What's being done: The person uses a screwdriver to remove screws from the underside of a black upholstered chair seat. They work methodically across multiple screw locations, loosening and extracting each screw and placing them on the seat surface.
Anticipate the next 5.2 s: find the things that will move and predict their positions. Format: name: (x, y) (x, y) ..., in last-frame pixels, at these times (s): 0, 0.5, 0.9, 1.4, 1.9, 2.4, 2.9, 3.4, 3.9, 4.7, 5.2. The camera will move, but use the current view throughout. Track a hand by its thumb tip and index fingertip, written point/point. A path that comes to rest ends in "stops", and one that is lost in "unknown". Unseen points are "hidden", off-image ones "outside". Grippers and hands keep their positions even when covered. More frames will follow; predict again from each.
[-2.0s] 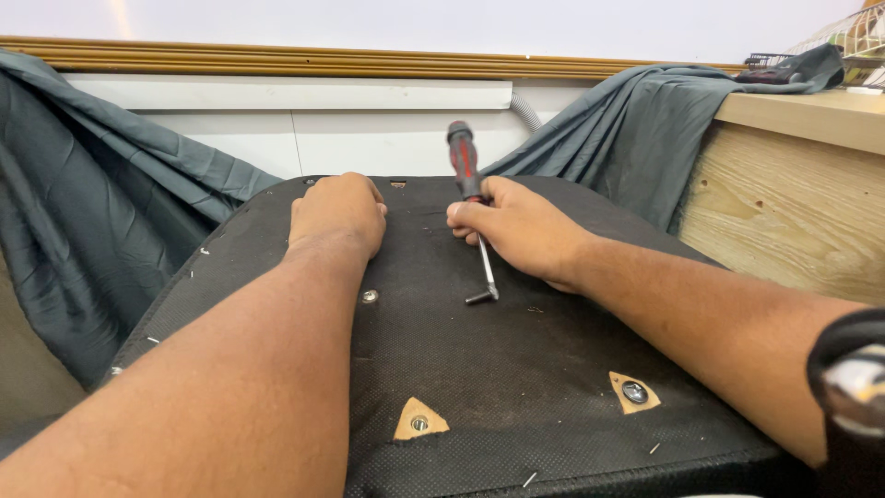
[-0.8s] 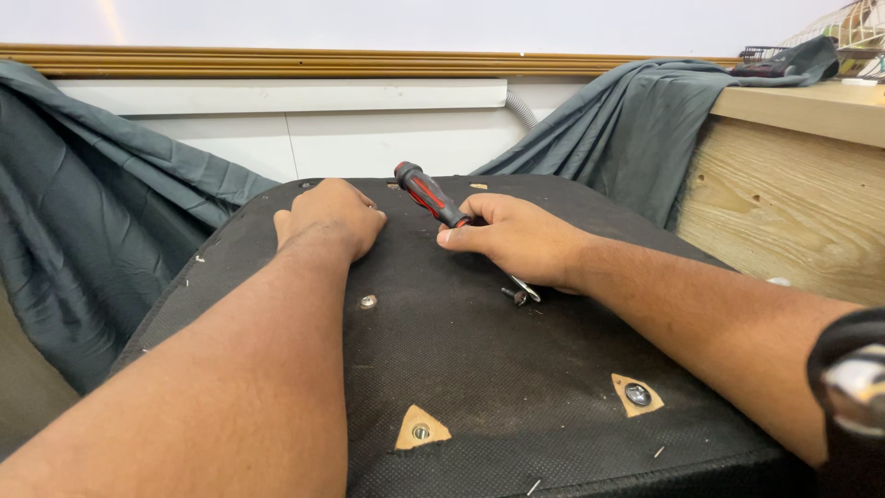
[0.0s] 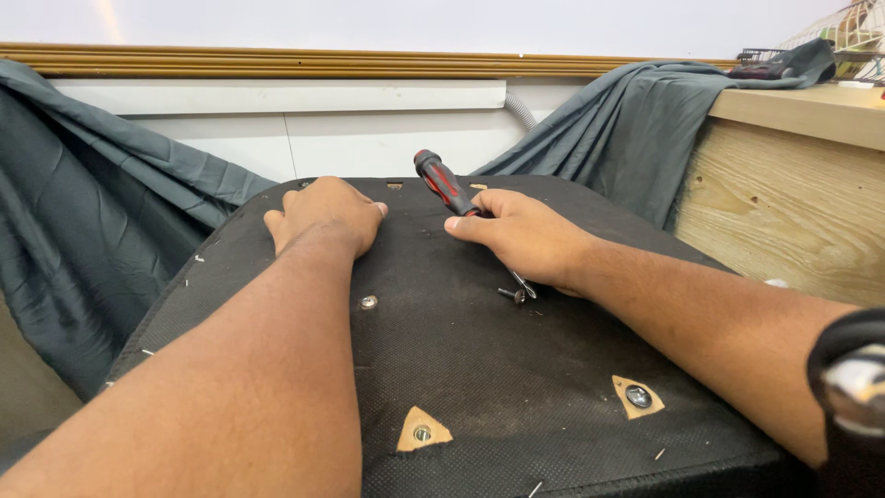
red and black screwdriver: (467, 213) (470, 212) (468, 214) (466, 213) (518, 147) (384, 127) (372, 128) (310, 133) (340, 126) (347, 116) (499, 177)
dark metal screw: (513, 295) (513, 295) (513, 295) (513, 295) (466, 254) (437, 229) (456, 225) hidden hidden hidden (485, 253)
left hand: (382, 208)/(358, 217) (384, 204)/(351, 212) (384, 208)/(351, 208) (379, 214)/(358, 218) (474, 199)/(472, 190) (419, 166)/(424, 169) (400, 161)/(407, 169) (346, 165)/(348, 172) (367, 167)/(361, 176) (375, 158)/(372, 194) (468, 187)/(459, 224)
right hand: (448, 224)/(464, 238) (452, 223)/(466, 240) (451, 226)/(464, 240) (455, 227)/(467, 242) (495, 156)/(487, 161) (436, 242)/(447, 172) (447, 246)/(439, 216) (451, 256)/(439, 253) (451, 256)/(439, 254) (449, 258)/(439, 252) (482, 166)/(460, 212)

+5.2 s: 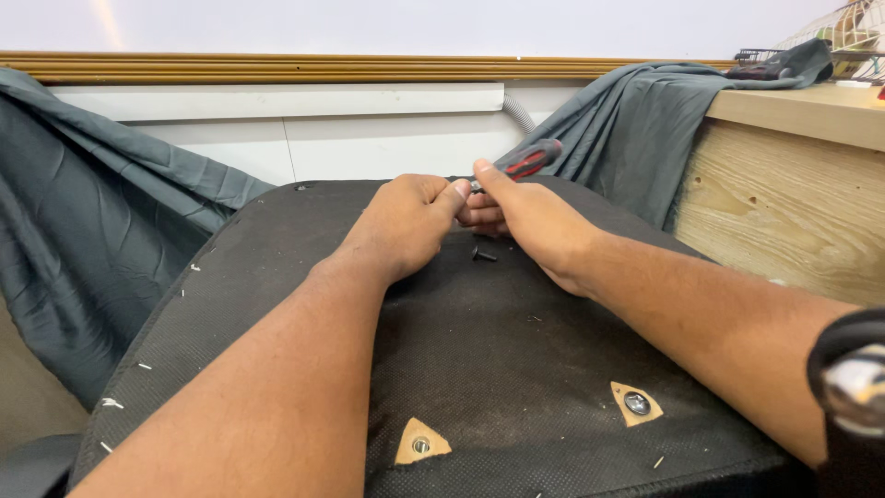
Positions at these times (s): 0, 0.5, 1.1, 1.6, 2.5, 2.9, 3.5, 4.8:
red and black screwdriver: (498, 177) (462, 231) stops
left hand: (466, 188)/(458, 225) (367, 209)/(372, 208) (372, 205)/(351, 213) (368, 205)/(353, 208) (370, 203)/(360, 212) (367, 200)/(358, 207) (371, 206)/(355, 214) (372, 208)/(347, 213)
right hand: (481, 166)/(458, 213) (440, 244)/(468, 262) (434, 251)/(457, 247) stops

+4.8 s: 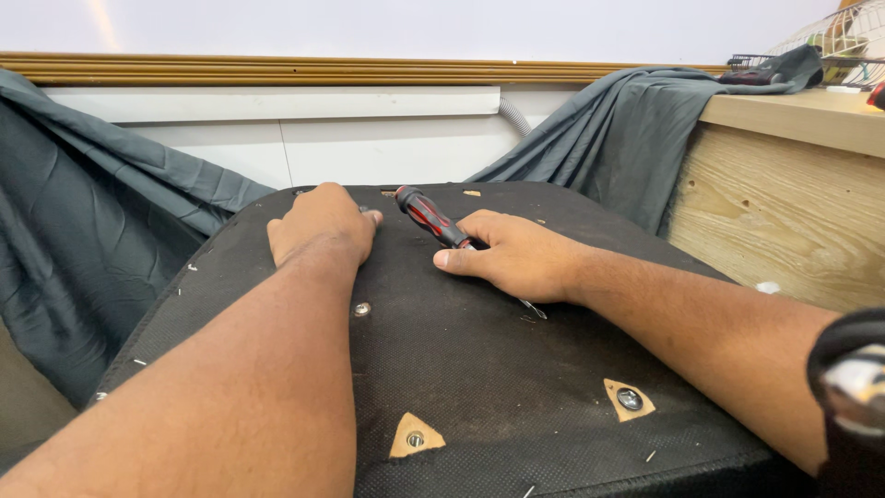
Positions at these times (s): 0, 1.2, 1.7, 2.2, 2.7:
red and black screwdriver: (460, 242) (454, 193) (381, 178) (371, 170) (347, 184)
dark metal screw: (364, 210) (416, 256) (416, 256) hidden hidden
left hand: (372, 213)/(347, 219) (443, 191)/(437, 234) (394, 175)/(406, 198) (382, 192)/(385, 173) (366, 203)/(372, 192)
right hand: (439, 258)/(456, 251) (438, 203)/(430, 227) (416, 217)/(407, 207) (358, 262)/(370, 274) (354, 271)/(353, 269)

